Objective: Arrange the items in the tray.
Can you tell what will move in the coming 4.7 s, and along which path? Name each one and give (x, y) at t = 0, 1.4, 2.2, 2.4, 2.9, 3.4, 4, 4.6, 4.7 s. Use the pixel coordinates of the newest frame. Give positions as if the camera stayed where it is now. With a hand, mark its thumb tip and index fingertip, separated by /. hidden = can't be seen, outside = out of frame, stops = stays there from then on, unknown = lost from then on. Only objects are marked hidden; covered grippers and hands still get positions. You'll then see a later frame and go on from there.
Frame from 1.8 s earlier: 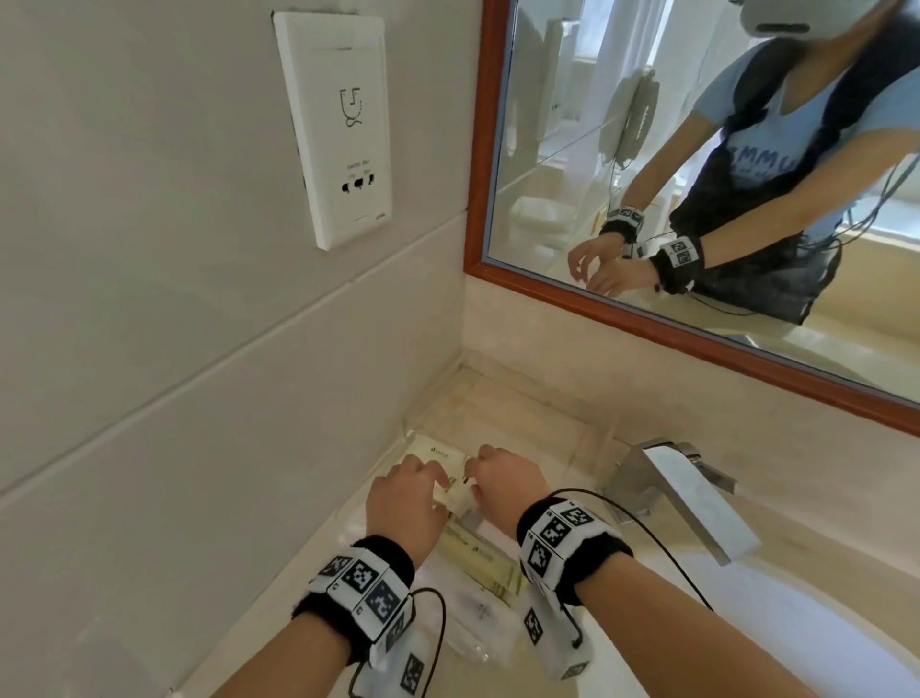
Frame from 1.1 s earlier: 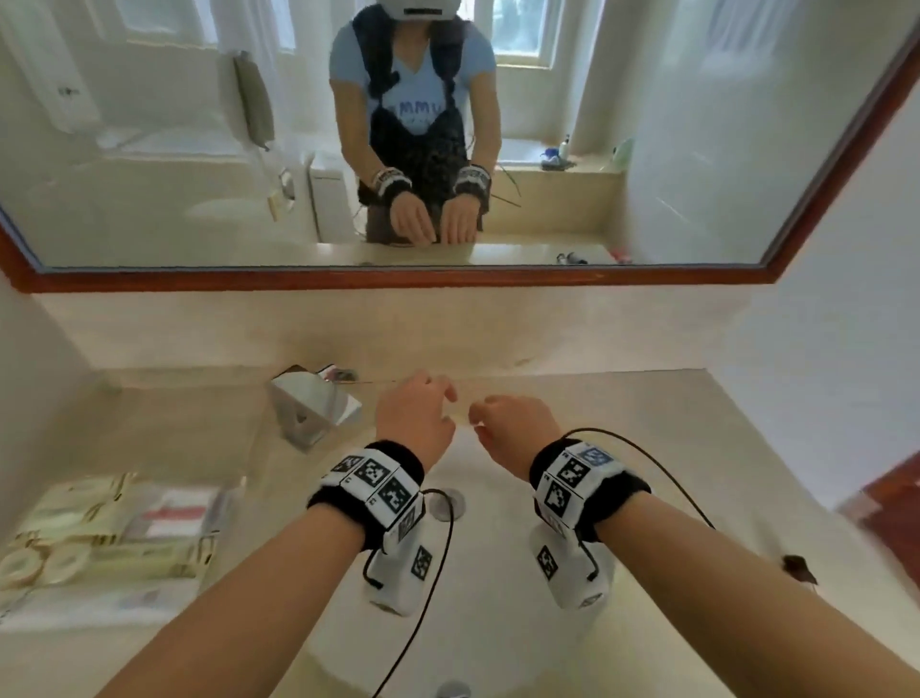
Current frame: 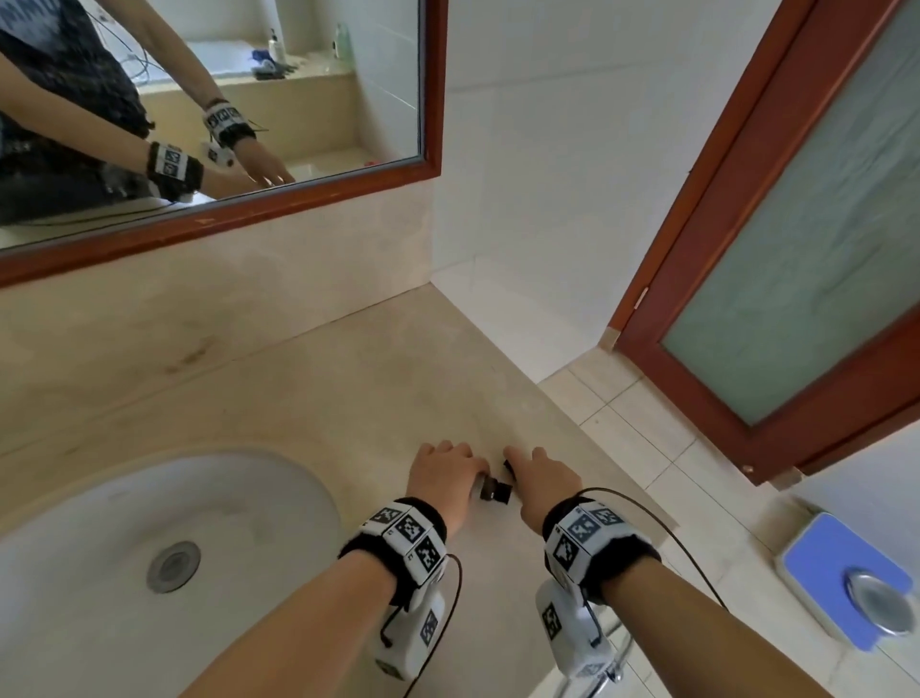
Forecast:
small dark bottle with black cap and pale label: (490, 489) outside outside outside stops
small dark bottle with black cap and white label: (510, 471) outside outside outside outside outside outside stops
left hand: (471, 473)/(487, 463) outside outside outside outside outside outside outside outside
right hand: (531, 499)/(511, 458) outside outside outside outside outside outside outside outside

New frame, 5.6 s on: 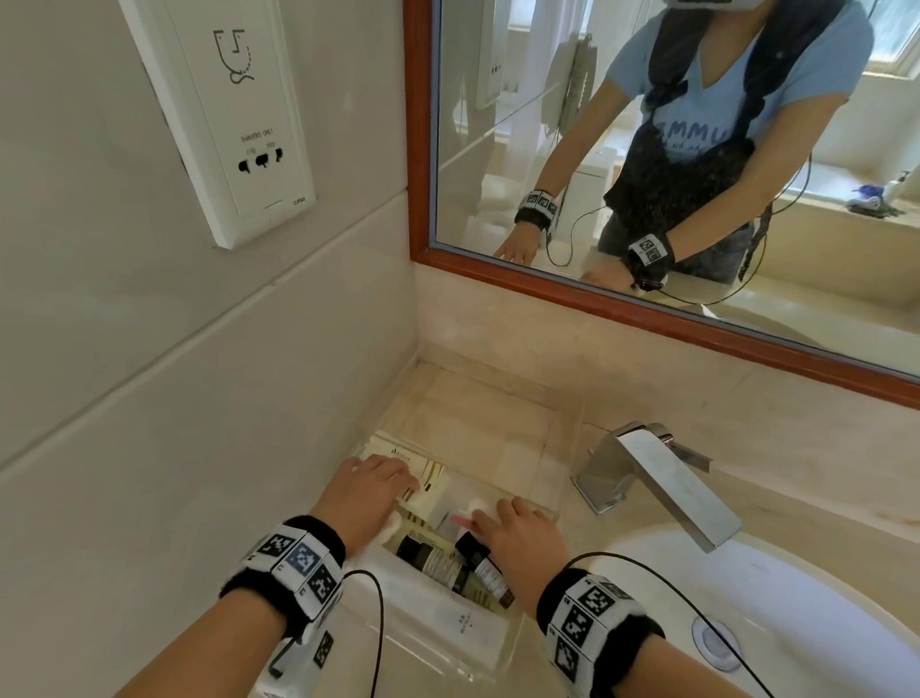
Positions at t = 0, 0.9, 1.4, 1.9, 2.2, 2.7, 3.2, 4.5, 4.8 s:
small dark bottle with black cap and white label: (486, 570) (486, 570) (486, 570) (486, 570) (486, 570) (483, 539) hidden (506, 527) (506, 527)
clear acrylic tray of toiletries: (428, 554) (429, 557) (430, 556) (438, 537) (438, 534) (438, 534) (438, 534) (438, 534) (449, 505)
left hand: (383, 537)/(414, 502) (347, 486)/(361, 448) (331, 492)/(338, 483) (336, 480)/(344, 474) (400, 492)/(405, 479) (400, 543)/(404, 545) (400, 522)/(409, 491) (339, 479)/(346, 469) (362, 456)/(385, 421)
right hand: (497, 575)/(489, 546) (529, 543)/(527, 539) (527, 557)/(529, 580) (538, 538)/(539, 544) (503, 533)/(481, 521) (484, 579)/(483, 582) (495, 559)/(470, 517) (412, 588)/(411, 580) (448, 602)/(435, 503)

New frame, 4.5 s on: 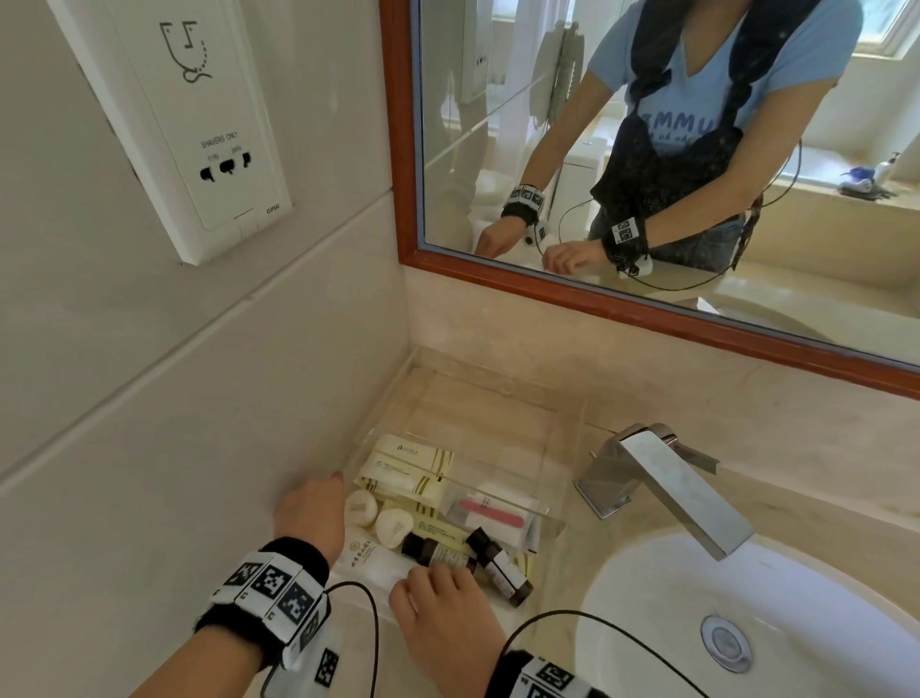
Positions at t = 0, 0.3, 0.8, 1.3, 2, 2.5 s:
clear acrylic tray of toiletries: (438, 540) (448, 517) (455, 492) (459, 490) (463, 464) (477, 433)
left hand: (333, 495)/(340, 483) (356, 470)/(379, 432) (388, 465)/(413, 419) (391, 508)/(424, 460) (379, 564)/(422, 454) (386, 519)/(420, 457)
right hand: (413, 608)/(411, 599) (451, 619)/(434, 517) (443, 617)/(457, 497) (445, 616)/(458, 498) (458, 585)/(471, 498) (487, 559)/(476, 472)

